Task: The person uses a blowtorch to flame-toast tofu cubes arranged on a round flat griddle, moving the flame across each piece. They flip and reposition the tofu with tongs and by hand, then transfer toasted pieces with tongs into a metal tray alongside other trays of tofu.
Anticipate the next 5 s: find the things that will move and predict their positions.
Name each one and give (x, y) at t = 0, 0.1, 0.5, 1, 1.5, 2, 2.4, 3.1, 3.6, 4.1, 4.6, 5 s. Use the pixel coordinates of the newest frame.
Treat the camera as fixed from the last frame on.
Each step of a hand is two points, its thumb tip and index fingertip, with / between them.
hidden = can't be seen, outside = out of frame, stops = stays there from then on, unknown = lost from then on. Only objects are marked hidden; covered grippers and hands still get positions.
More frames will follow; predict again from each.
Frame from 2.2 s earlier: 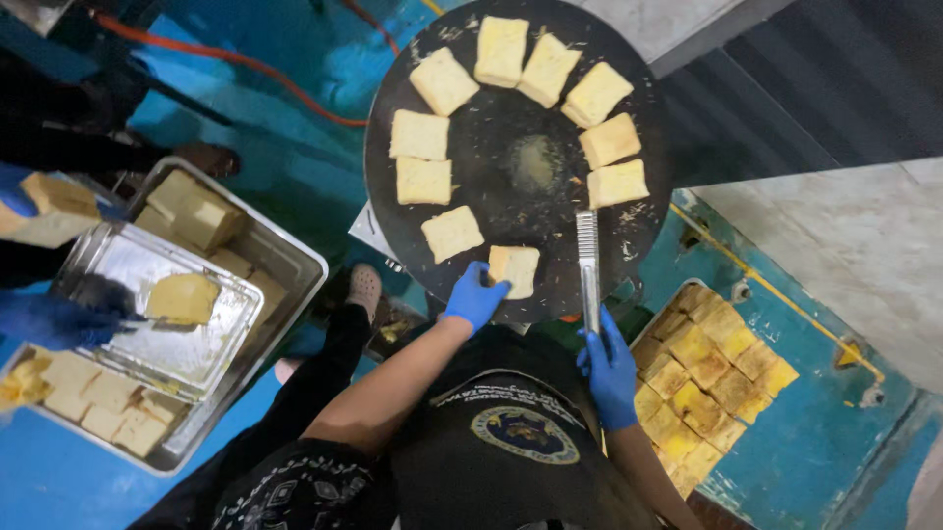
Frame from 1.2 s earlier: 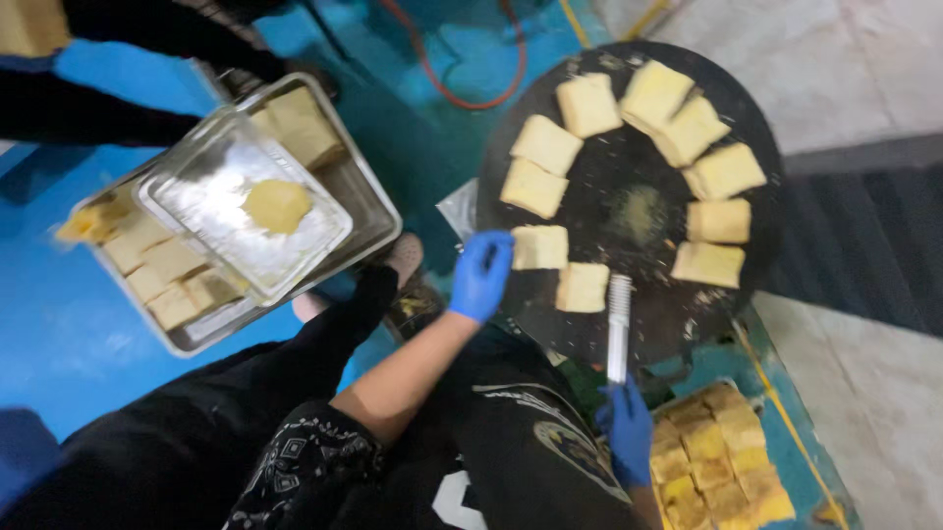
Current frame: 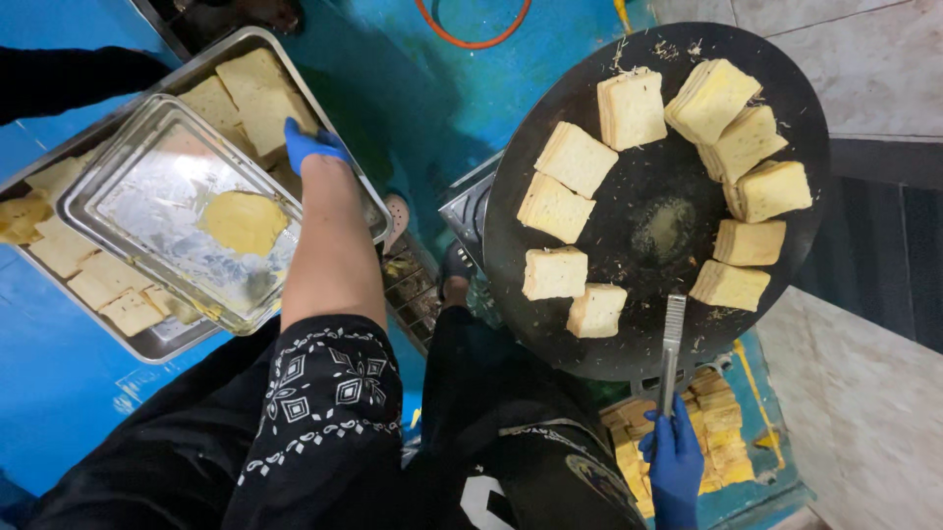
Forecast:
metal tongs: (672, 350) (666, 345) (645, 328) (622, 326) (579, 273) (579, 278) (612, 271) (637, 243) (606, 245) (665, 213) (669, 196) (698, 195)
pale square tofu piece: (277, 124) (285, 118) (421, 141) (616, 296) (604, 276) (608, 282) (623, 301) stops
yellow square tofu piece: (729, 286) (729, 286) (729, 286) (729, 286) (729, 286) (729, 286) (729, 286) (730, 264) (695, 276) (683, 264) stops
golden square tofu piece: (750, 243) (750, 243) (750, 243) (750, 243) (750, 243) (750, 243) (750, 243) (750, 243) (750, 243) (750, 243) (717, 194) (746, 180)
left hand: (275, 99)/(297, 99) (281, 98)/(301, 98) (398, 160)/(397, 136) (573, 266)/(565, 262) (566, 260)/(546, 217) (564, 268)/(560, 230) (514, 301)/(521, 293) (501, 278)/(506, 267) (514, 279)/(521, 268) (501, 271)/(507, 261) (487, 265)/(494, 254) (491, 272)/(498, 262)
right hand: (662, 419)/(669, 394) (657, 414)/(665, 389) (624, 391)/(635, 372) (586, 374)/(600, 357) (569, 323)/(577, 307) (564, 329)/(568, 314) (607, 300)/(595, 295) (615, 276)/(633, 266) (602, 305)/(627, 266) (655, 242)/(653, 231) (664, 218)/(649, 224) (673, 241)/(707, 223)

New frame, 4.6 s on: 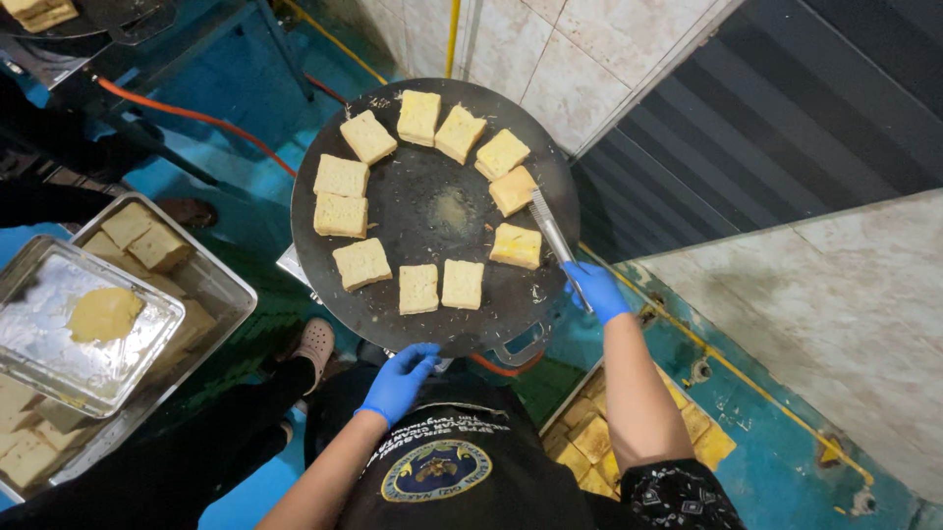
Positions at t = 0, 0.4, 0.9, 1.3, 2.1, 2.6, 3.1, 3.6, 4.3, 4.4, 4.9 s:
metal tongs: (556, 240) (579, 230) (560, 252) (562, 207) (557, 199) (563, 195) (570, 191) (542, 171) (519, 159) (518, 163) (539, 139)
golden square tofu piece: (513, 190) (549, 179) (523, 208) stops
yellow square tofu piece: (460, 132) (460, 132) (460, 132) (460, 132) (460, 132) (460, 132) (460, 132) (460, 132) (460, 132) (456, 133) (479, 106)
left hand: (432, 362)/(438, 351) (436, 366)/(443, 356) (438, 361)/(446, 352) (438, 364)/(445, 354) (425, 374)/(430, 364) (437, 371)/(443, 360) (442, 362)/(447, 351) (429, 363)/(435, 351) (415, 386)/(419, 373) (416, 386)/(419, 372) (433, 378)/(433, 367)
right hand: (561, 258)/(556, 270) (582, 275)/(601, 249) (570, 296)/(589, 262) (579, 231)/(577, 246) (574, 215)/(574, 219) (613, 226)/(597, 196) (619, 226)/(605, 194) (566, 210)/(561, 217) (537, 168)/(551, 186) (533, 173)/(542, 189) (557, 169)/(570, 151)

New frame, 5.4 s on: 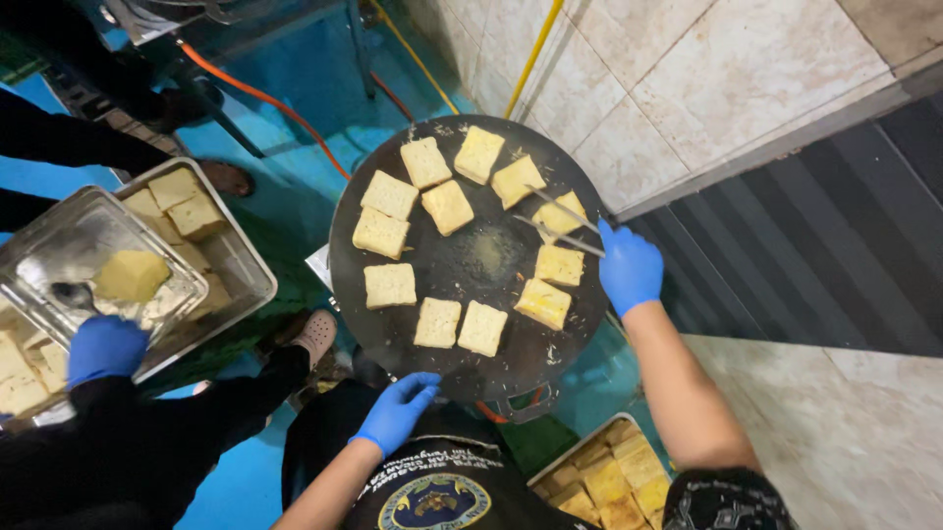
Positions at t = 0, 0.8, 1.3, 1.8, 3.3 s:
metal tongs: (563, 224) (530, 267) (502, 289) (506, 319) (483, 216)
left hand: (431, 394)/(437, 383) (479, 360)/(482, 353) (477, 365)/(479, 359) (472, 394)/(477, 387) (367, 427)/(375, 415)
right hand: (606, 254)/(603, 225) (522, 302)/(510, 296) (508, 331)/(491, 327) (510, 350)/(493, 344) (484, 239)/(479, 249)

